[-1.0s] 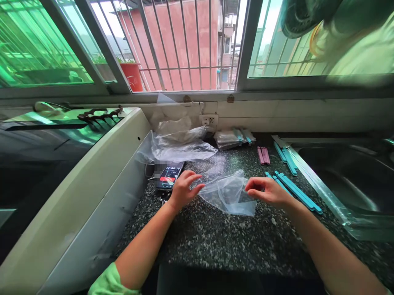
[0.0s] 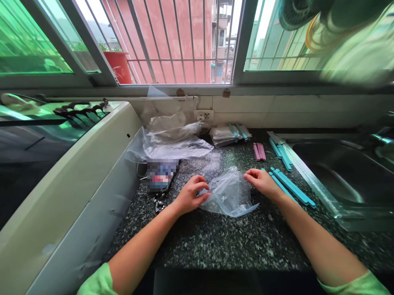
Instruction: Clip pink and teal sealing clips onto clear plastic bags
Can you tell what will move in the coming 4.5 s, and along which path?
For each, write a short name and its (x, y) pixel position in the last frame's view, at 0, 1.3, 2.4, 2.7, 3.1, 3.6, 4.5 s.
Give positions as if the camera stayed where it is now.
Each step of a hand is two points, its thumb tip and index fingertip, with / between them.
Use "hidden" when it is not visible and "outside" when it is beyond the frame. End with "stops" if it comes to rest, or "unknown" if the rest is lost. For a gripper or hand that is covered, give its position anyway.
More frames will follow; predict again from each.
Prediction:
clear plastic zip bag: (229, 194) (233, 189) (213, 174) (213, 173) (213, 171) (213, 172) (216, 175)
left hand: (209, 193)/(210, 192) (213, 192)/(214, 195) (204, 184)/(204, 187) (204, 184)/(205, 186) (203, 185)/(205, 186) (206, 185)/(206, 191) (201, 186)/(205, 183)
right hand: (243, 175)/(246, 180) (250, 168)/(249, 172) (244, 176)/(238, 164) (244, 175)/(242, 178) (246, 171)/(248, 175) (246, 173)/(247, 176) (248, 178)/(248, 182)

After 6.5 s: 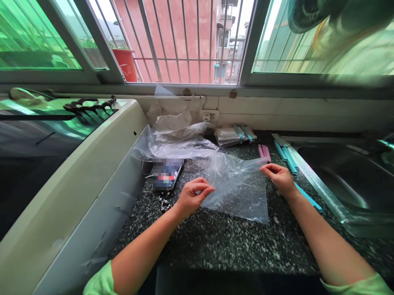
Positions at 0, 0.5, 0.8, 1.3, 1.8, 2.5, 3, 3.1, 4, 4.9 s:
clear plastic zip bag: (237, 187) (239, 168) (230, 174) (233, 174) (231, 174) (227, 186) (226, 199) (227, 202) (231, 210) (221, 221)
left hand: (214, 189)/(215, 193) (201, 181)/(207, 178) (200, 187)/(206, 183) (212, 192)/(210, 192) (206, 187)/(208, 190) (205, 176)/(207, 181) (203, 195)/(198, 201) (202, 198)/(196, 203) (207, 190)/(208, 185) (204, 183)/(205, 185)
right hand: (259, 168)/(261, 170) (275, 169)/(276, 168) (264, 175)/(261, 176) (263, 172)/(259, 172) (264, 171)/(258, 172) (251, 184)/(244, 183) (253, 178)/(251, 178) (249, 183)/(249, 183) (248, 178)/(246, 178) (261, 218)/(255, 218)

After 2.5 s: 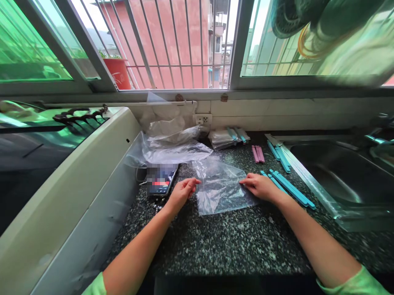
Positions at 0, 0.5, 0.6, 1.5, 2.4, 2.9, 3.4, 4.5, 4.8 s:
clear plastic zip bag: (222, 188) (221, 202) (222, 205) (226, 213) (216, 224) (220, 248) (223, 245) (223, 237) (225, 239)
left hand: (198, 180)/(202, 184) (198, 199)/(193, 205) (197, 202)/(191, 207) (202, 193)/(203, 189) (198, 187)/(200, 189) (209, 201)/(212, 201) (204, 199)/(205, 201) (199, 193)/(196, 195) (203, 193)/(199, 195)
right hand: (245, 185)/(239, 184) (247, 179)/(245, 179) (243, 184)/(244, 184) (242, 179)/(241, 179) (254, 219)/(249, 219) (233, 199)/(238, 202) (237, 193)/(240, 197) (235, 194)/(239, 197) (235, 196)/(236, 199)

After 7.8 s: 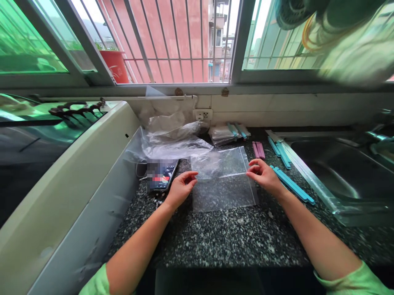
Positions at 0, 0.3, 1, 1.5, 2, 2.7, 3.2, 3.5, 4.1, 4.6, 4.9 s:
clear plastic zip bag: (222, 179) (221, 179) (221, 164) (225, 185) (210, 220) (213, 220) (219, 213) (215, 206) (211, 202) (224, 211) (220, 214)
left hand: (198, 180)/(198, 174) (196, 178)/(195, 173) (191, 175)/(193, 174) (223, 221)/(218, 213) (211, 181)/(211, 187) (207, 179)/(206, 184) (209, 182)/(208, 185) (201, 177)/(199, 184) (199, 175)/(199, 177) (218, 199)/(217, 197) (216, 192)/(214, 191)
right hand: (245, 172)/(249, 166) (247, 170)/(249, 168) (253, 169)/(248, 168) (250, 169)/(247, 173) (234, 186)/(230, 190) (224, 184)/(229, 191) (223, 185)/(226, 190) (222, 189)/(224, 196) (223, 207)/(227, 209) (233, 179)/(234, 183) (230, 182)/(233, 187)

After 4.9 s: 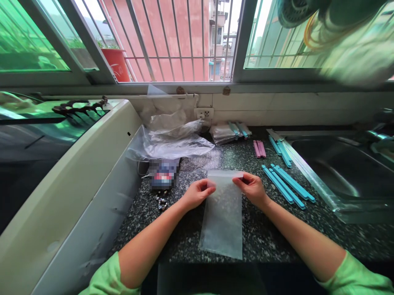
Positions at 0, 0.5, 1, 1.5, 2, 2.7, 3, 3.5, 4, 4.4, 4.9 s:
clear plastic zip bag: (222, 211) (216, 205) (212, 206) (212, 208) (210, 209) (206, 213) (203, 213) stops
long teal sealing clip: (295, 183) (295, 183) (295, 183) (295, 183) (295, 182) (245, 179) (207, 176) stops
left hand: (218, 190)/(216, 189) (210, 181)/(208, 186) (207, 180)/(207, 185) (207, 181)/(207, 181) (207, 181)/(207, 181) (205, 183)/(209, 181) (202, 180)/(205, 181) (201, 182)/(203, 183) (195, 171)/(201, 180) (197, 172)/(205, 179) (199, 173)/(205, 179)
right hand: (231, 180)/(234, 185) (300, 177)/(303, 178) (305, 187)/(309, 190) (302, 188)/(308, 192) (302, 190)/(307, 192) (259, 188)/(261, 186) (225, 183)/(228, 182) stops

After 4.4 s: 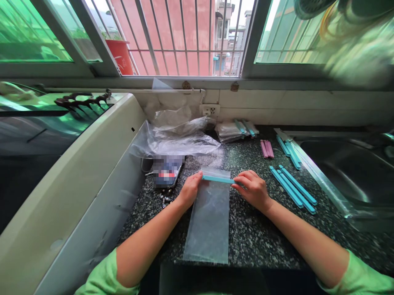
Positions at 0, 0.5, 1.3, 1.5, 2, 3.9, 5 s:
clear plastic zip bag: (209, 215) (210, 216) (210, 214) (210, 214) (210, 212) (205, 205) (206, 204)
long teal sealing clip: (218, 179) (218, 178) (219, 177) (219, 177) (223, 174) (242, 171) (242, 176)
left hand: (204, 171)/(211, 179) (206, 173)/(211, 179) (205, 172)/(211, 177) (205, 171)/(211, 175) (203, 171)/(209, 175) (193, 167)/(198, 169) (198, 168)/(201, 172)
right hand: (232, 183)/(233, 182) (234, 182)/(233, 180) (234, 181)/(234, 179) (236, 180)/(235, 179) (239, 178)/(238, 177) (248, 173)/(246, 171) (240, 178)/(241, 175)

